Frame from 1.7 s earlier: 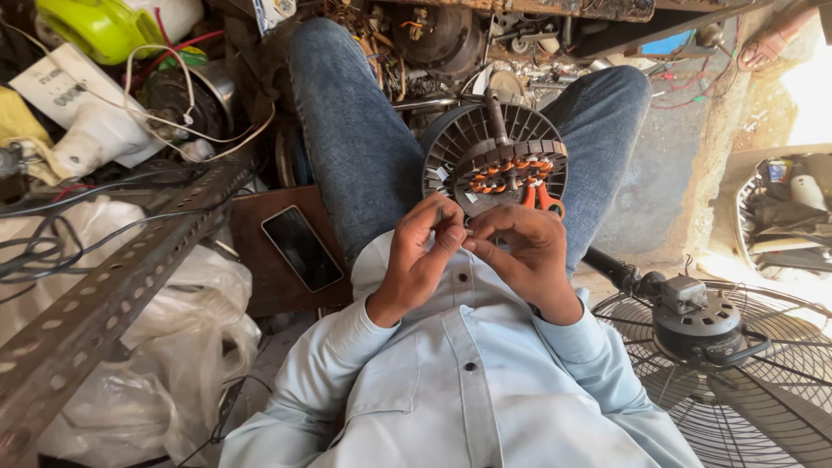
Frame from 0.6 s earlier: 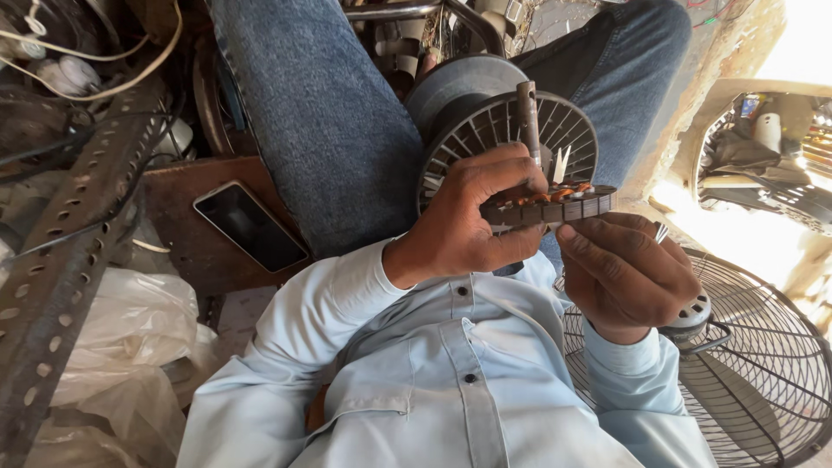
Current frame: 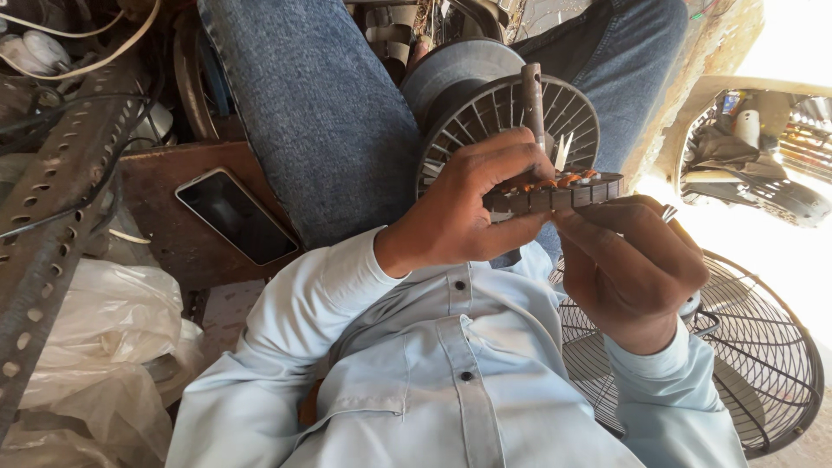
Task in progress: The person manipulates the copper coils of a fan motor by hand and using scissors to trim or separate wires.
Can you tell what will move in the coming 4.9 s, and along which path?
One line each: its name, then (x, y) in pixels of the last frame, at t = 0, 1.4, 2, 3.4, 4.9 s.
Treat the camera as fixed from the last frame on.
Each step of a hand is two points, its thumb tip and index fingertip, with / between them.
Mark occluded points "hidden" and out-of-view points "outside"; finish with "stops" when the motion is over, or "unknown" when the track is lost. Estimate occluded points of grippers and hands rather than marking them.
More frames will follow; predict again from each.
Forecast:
fan motor stator with copper coils and steel shaft: (551, 196) (524, 184) (567, 208) stops
small white insulation paper strip: hidden hidden (449, 183) (521, 299) (582, 220)
left hand: (542, 220)/(546, 188) (545, 218)/(521, 187) (445, 195)/(438, 178) (507, 287)/(504, 286) (569, 219)/(574, 189)
right hand: (567, 214)/(562, 207) (554, 212)/(596, 210) (662, 248)/(680, 235) (506, 312)/(526, 288) (591, 220)/(600, 225)

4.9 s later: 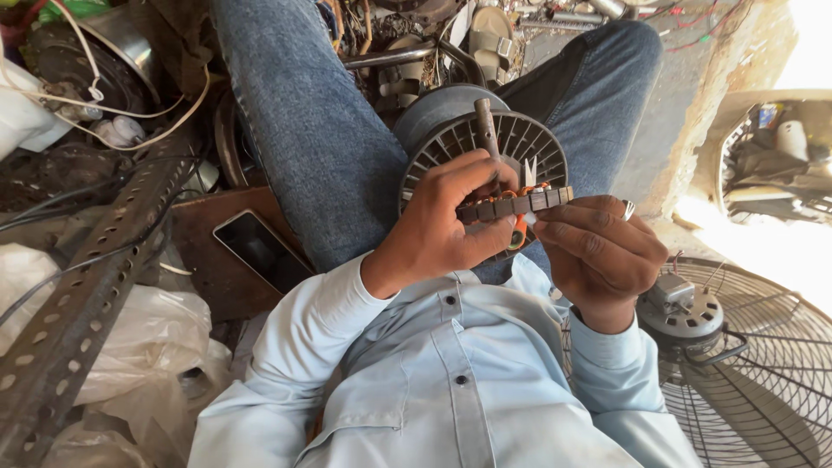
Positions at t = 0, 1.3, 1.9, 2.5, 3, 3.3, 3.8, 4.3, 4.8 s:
fan motor stator with copper coils and steel shaft: (512, 204) (451, 203) (437, 190) (502, 224) (497, 218) (493, 206) (491, 209) (526, 225) (528, 230)
left hand: (510, 217)/(512, 190) (435, 211)/(438, 199) (415, 195)/(416, 178) (506, 244)/(489, 208) (508, 235)/(491, 202) (506, 230)/(488, 211) (499, 232)/(492, 200) (404, 207)/(401, 197) (432, 218)/(436, 203)
right hand: (540, 219)/(543, 221) (503, 259)/(502, 243) (497, 252)/(514, 241) (512, 239)/(525, 239) (512, 231)/(534, 236) (513, 224)/(539, 239) (518, 243)/(538, 242) (532, 250)/(542, 237) (615, 266)/(622, 255)

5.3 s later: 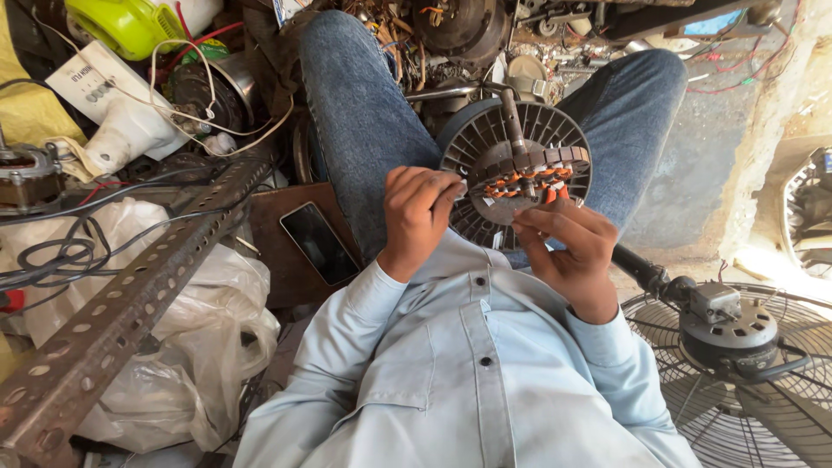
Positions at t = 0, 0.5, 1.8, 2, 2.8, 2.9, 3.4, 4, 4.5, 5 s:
fan motor stator with copper coils and steel shaft: (528, 173) (528, 173) (510, 158) (514, 158) (513, 161) (512, 164) (506, 162) (501, 161) (495, 162) (490, 154)
small white insulation paper strip: (462, 186) (486, 232) (524, 171) (527, 167) (521, 175) (521, 177) (513, 174) (506, 172) (503, 171) (497, 171)
left hand: (461, 184)/(456, 184) (482, 237)/(474, 233) (516, 171)/(511, 168) (508, 180)/(513, 169) (509, 194)/(490, 159) (510, 194)/(491, 158) (506, 197)/(488, 162) (502, 194)/(501, 177) (496, 192)/(499, 175) (485, 177)/(479, 141)
right hand: (522, 220)/(525, 215) (485, 242)/(492, 232) (531, 168)/(531, 170) (536, 167)/(538, 167) (534, 173)/(532, 172) (533, 176)/(532, 177) (520, 173)/(517, 172) (523, 169)/(507, 161) (513, 168)/(497, 161) (511, 166)/(500, 160)

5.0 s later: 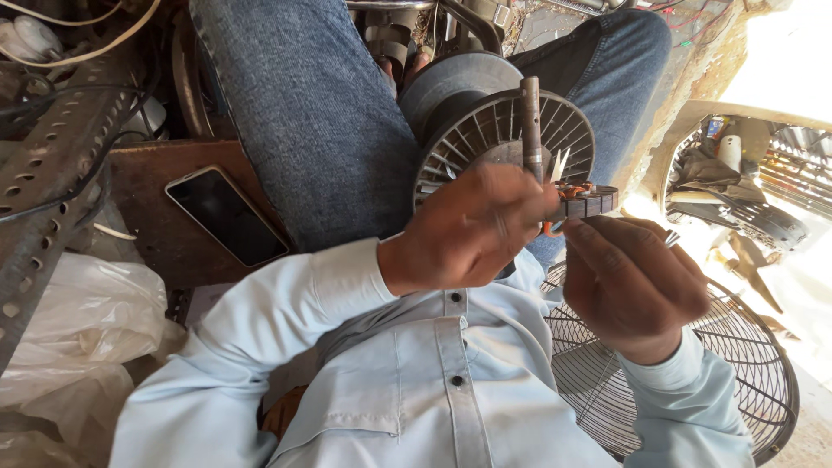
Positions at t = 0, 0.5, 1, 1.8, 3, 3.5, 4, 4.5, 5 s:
fan motor stator with copper coils and steel shaft: (556, 203) (548, 204) (540, 234) (619, 250) (607, 248) (604, 244) (607, 247) (603, 248) (602, 214)
small white insulation paper strip: (559, 226) (571, 226) (556, 298) (627, 268) (611, 269) (604, 261) (614, 264) (599, 261) hidden
left hand: (539, 229)/(561, 198) (542, 227)/(549, 180) (548, 302)/(529, 243) (599, 268)/(605, 234) (594, 271)/(595, 242) (596, 265)/(595, 240) (602, 262)/(595, 237) (602, 277)/(598, 243) (609, 252)/(583, 203)
right hand: (577, 220)/(572, 218) (582, 224)/(580, 226) (599, 289)/(604, 285) (635, 266)/(649, 275) (622, 264)/(634, 273) (616, 264)/(629, 267) (621, 267)/(628, 267) (613, 266)/(618, 262) (610, 247)/(636, 239)

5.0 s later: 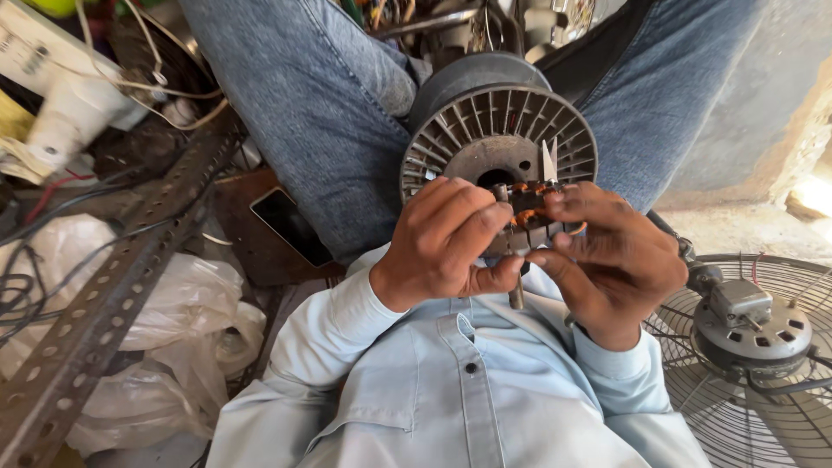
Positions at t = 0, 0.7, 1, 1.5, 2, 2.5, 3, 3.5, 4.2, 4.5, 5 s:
fan motor stator with copper coils and steel shaft: (520, 218) (506, 212) (504, 213) (502, 217) (508, 230) (501, 262) (493, 275) (501, 284) (543, 318) (558, 303) (541, 275)
small white insulation paper strip: hidden hidden hidden hidden hidden hidden hidden (435, 234) (542, 328) (554, 319) (559, 284)
left hand: (528, 256)/(505, 209) (499, 241)/(502, 215) (501, 244)/(498, 216) (507, 237)/(496, 231) (491, 269)/(494, 230) (489, 288)/(490, 250) (451, 288)/(476, 243) (433, 243)/(425, 232) (543, 339)/(551, 318) (555, 333)/(551, 317) (524, 292)/(526, 262)
right hand: (528, 251)/(561, 242) (535, 244)/(555, 245) (540, 255)/(557, 255) (533, 252)/(558, 257) (519, 253)/(529, 264) (510, 265)/(516, 276) (536, 285)/(555, 290) (541, 299)/(550, 278) (543, 323)/(560, 324) (558, 312)/(566, 312) (571, 281)/(579, 298)

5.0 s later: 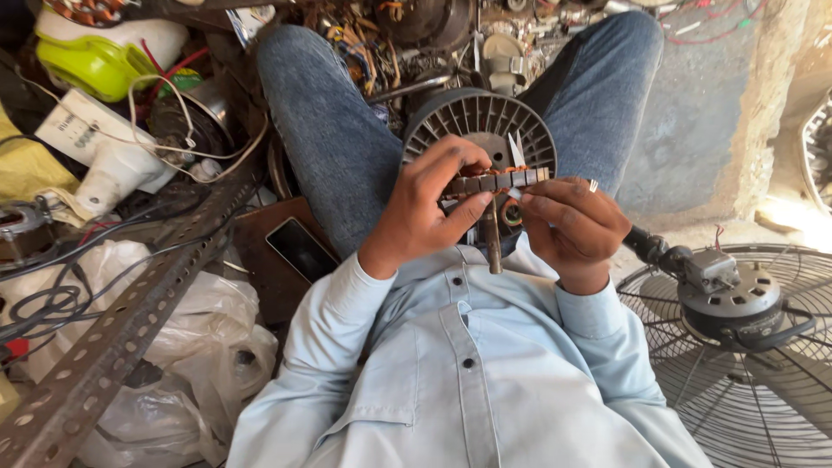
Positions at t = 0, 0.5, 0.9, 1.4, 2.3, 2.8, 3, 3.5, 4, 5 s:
fan motor stator with copper coils and steel shaft: (497, 182) (498, 176) (495, 177) (489, 176) (486, 163) (474, 174) (476, 179) (477, 181) (464, 148) (460, 141)
small white insulation paper strip: (515, 194) (504, 191) (504, 194) hidden hidden hidden hidden hidden (469, 132) hidden
left hand: (485, 193)/(481, 166) (493, 194)/(488, 170) (494, 195)/(485, 172) (492, 193)/(485, 171) (480, 186)/(479, 153) (483, 216)/(468, 182) (450, 193)/(460, 176) (483, 213)/(471, 176) (459, 159)/(439, 138) (457, 105)/(458, 123)
right hand: (524, 192)/(531, 199) (512, 190)/(513, 192) (520, 196)/(510, 190) (517, 192)/(505, 185) (501, 180)/(492, 171) (497, 184)/(492, 184) (508, 186)/(508, 190) (518, 197)/(505, 168) (481, 159)/(495, 147) (505, 116)/(512, 111)

